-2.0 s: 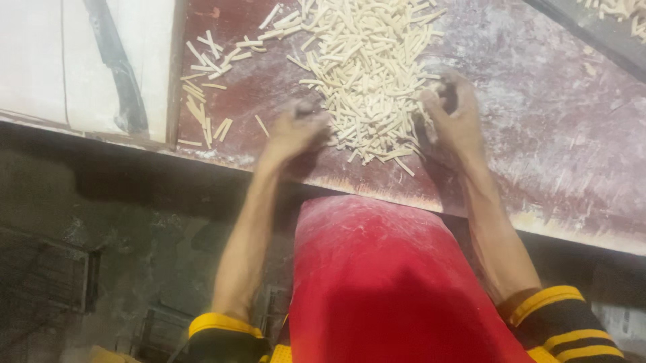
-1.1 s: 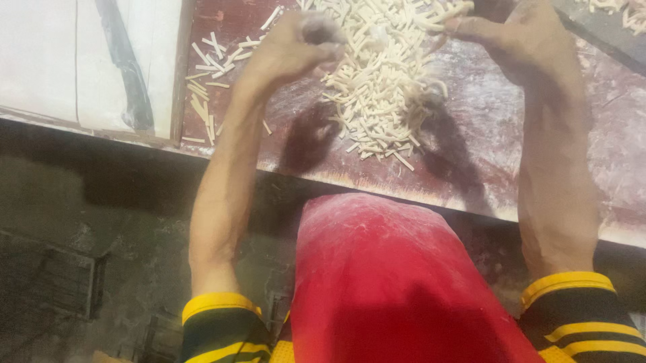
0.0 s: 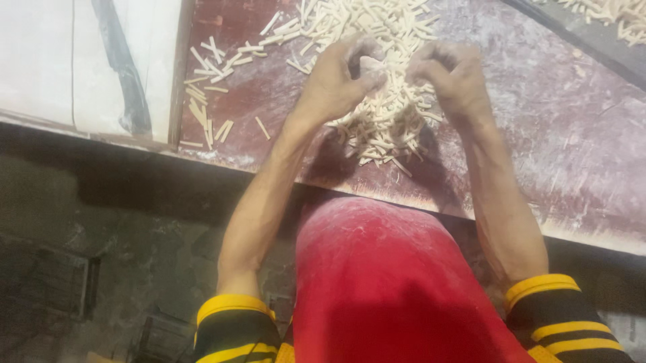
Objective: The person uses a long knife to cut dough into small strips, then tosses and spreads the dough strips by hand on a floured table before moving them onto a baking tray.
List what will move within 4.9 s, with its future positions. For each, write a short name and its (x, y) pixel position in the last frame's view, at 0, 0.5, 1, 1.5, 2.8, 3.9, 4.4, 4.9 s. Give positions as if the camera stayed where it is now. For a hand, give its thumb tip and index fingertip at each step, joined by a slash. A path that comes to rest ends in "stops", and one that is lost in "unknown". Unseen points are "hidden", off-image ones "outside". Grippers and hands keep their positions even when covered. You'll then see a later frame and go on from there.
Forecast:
pile of dough strips: (386, 71) (380, 75) (378, 75) (375, 75) (376, 75) (373, 78) (370, 65) (382, 11)
left hand: (382, 74)/(378, 55) (351, 68)/(352, 40) (354, 79)/(353, 25) (347, 78)/(332, 15) (357, 85)/(353, 75) (353, 83)/(353, 76) (261, 27)/(261, 42) (368, 34)/outside
right hand: (412, 67)/(413, 74) (402, 78)/(407, 69) (406, 69)/(407, 78) (395, 75)/(401, 80) (407, 80)/(400, 78) (393, 80)/(395, 86) (432, 8)/outside (397, 15)/outside

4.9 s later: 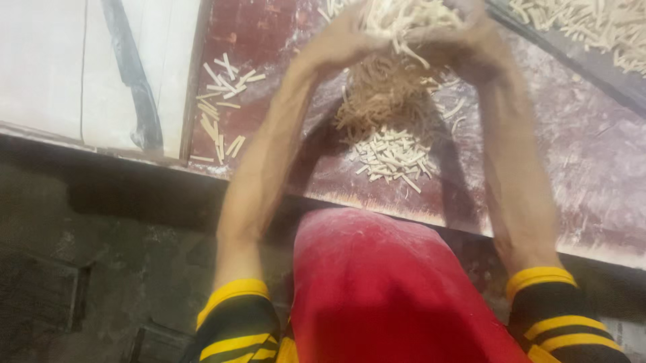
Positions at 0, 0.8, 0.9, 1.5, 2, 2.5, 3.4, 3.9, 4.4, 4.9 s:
pile of dough strips: (402, 35) (398, 102) (390, 104) (413, 83) (407, 111) (411, 107) (399, 101) (401, 103) (392, 106) (404, 73)
left hand: (388, 58)/(396, 8) (337, 96)/(329, 90) (323, 98)/(308, 108) (393, 62)/(390, 21) (367, 80)/(375, 74) (401, 103)/(409, 100) (379, 80)/(385, 80) (387, 86)/(393, 84) (317, 103)/(306, 109) (402, 78)/(400, 34)
right hand: (418, 42)/(415, 13) (461, 54)/(453, 34) (454, 64)/(460, 44) (455, 60)/(449, 45) (474, 67)/(465, 52) (478, 95)/(465, 59) (421, 101)/(417, 91) (426, 95)/(423, 94) (458, 87)/(465, 74) (438, 50)/(431, 44)

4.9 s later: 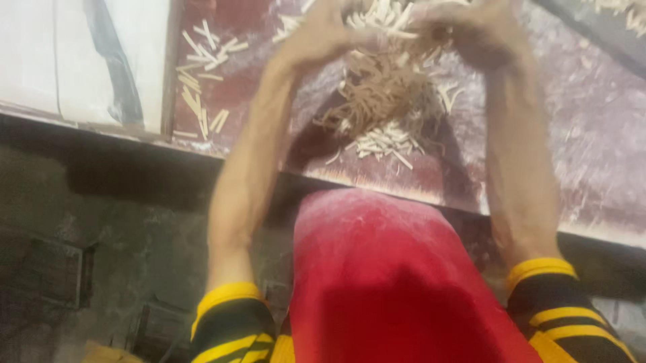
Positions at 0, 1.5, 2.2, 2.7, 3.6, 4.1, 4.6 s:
pile of dough strips: (386, 45) (404, 78) (383, 82) (375, 83) (382, 74) (375, 76) (387, 82)
left hand: (383, 50)/(382, 5) (398, 47)/(397, 27) (379, 81)/(382, 73) (367, 71)/(370, 71) (343, 101)/(350, 38) (329, 58)/(331, 50) (375, 76)/(379, 68)
right hand: (419, 18)/(413, 14) (455, 64)/(454, 53) (398, 71)/(397, 82) (386, 59)/(388, 63) (380, 83)/(379, 86) (412, 77)/(407, 74) (377, 90)/(375, 86)

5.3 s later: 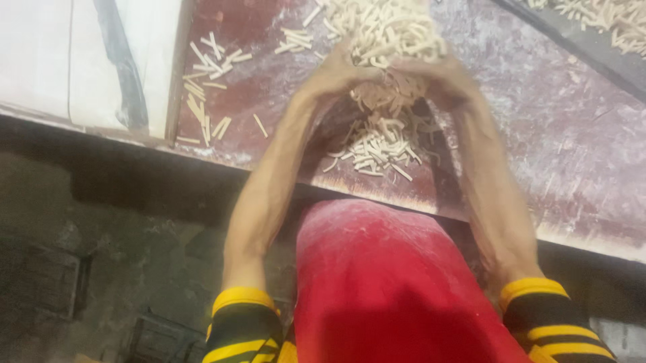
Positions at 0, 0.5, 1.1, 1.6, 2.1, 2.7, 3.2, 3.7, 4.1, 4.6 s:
pile of dough strips: (390, 48) (395, 77) (386, 89) (392, 74) (396, 80) (387, 87) (387, 87) (373, 71) (372, 56) (365, 48)
small scatter of dough strips: (205, 84) (205, 84) (205, 84) (205, 84) (205, 84) (205, 84) (205, 84) (205, 84) (212, 62) (276, 15)
left hand: (391, 79)/(369, 23) (369, 36)/(378, 22) (331, 139)/(324, 150) (404, 112)/(374, 73) (360, 60)/(362, 58) (319, 95)/(315, 98) (322, 145)/(320, 139) (288, 106)/(253, 82) (236, 62)/(197, 52) outside

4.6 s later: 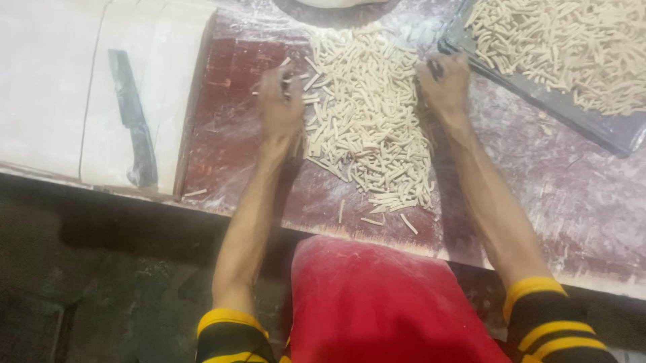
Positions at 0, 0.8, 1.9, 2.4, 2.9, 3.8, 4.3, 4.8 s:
pile of dough strips: (365, 116) (381, 115) (373, 132) (381, 103) (385, 139) (384, 138) (418, 98) (386, 132)
left hand: (294, 81)/(291, 73) (372, 75)/(372, 68) (334, 89)/(333, 83) (383, 121)/(374, 77) (375, 100)/(377, 79) (328, 147)/(314, 145) (420, 138)/(422, 97) (392, 230)/(394, 223)
right hand: (422, 64)/(428, 58) (419, 91)/(418, 91) (420, 85)/(419, 74) (385, 102)/(390, 90) (435, 88)/(433, 85) (432, 147)/(447, 128) (452, 126)/(464, 122) (496, 117)/(494, 114)

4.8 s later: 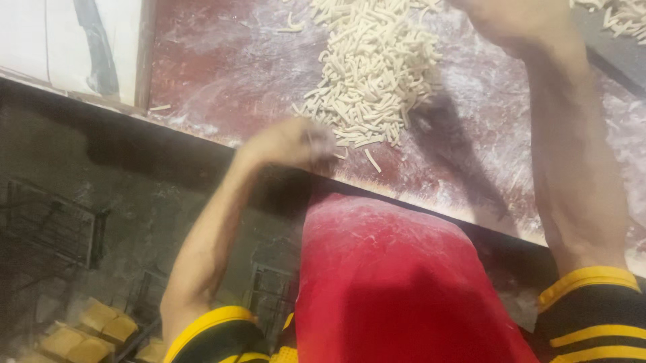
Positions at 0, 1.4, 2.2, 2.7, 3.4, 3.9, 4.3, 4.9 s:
pile of dough strips: (376, 66) (376, 66) (372, 47) (368, 64) (371, 28) (345, 52) (343, 44) (352, 26)
left hand: (325, 149)/(332, 144) (301, 19)/(299, 12) outside (307, 11)/outside (344, 46)/outside (287, 32)/(295, 8) (305, 151)/(270, 80) (321, 61)/(306, 28)
right hand: (448, 11)/(452, 10) (394, 49)/(401, 45) outside outside (362, 27)/outside (379, 11)/outside (365, 116)/(425, 24) (387, 80)/(409, 51)

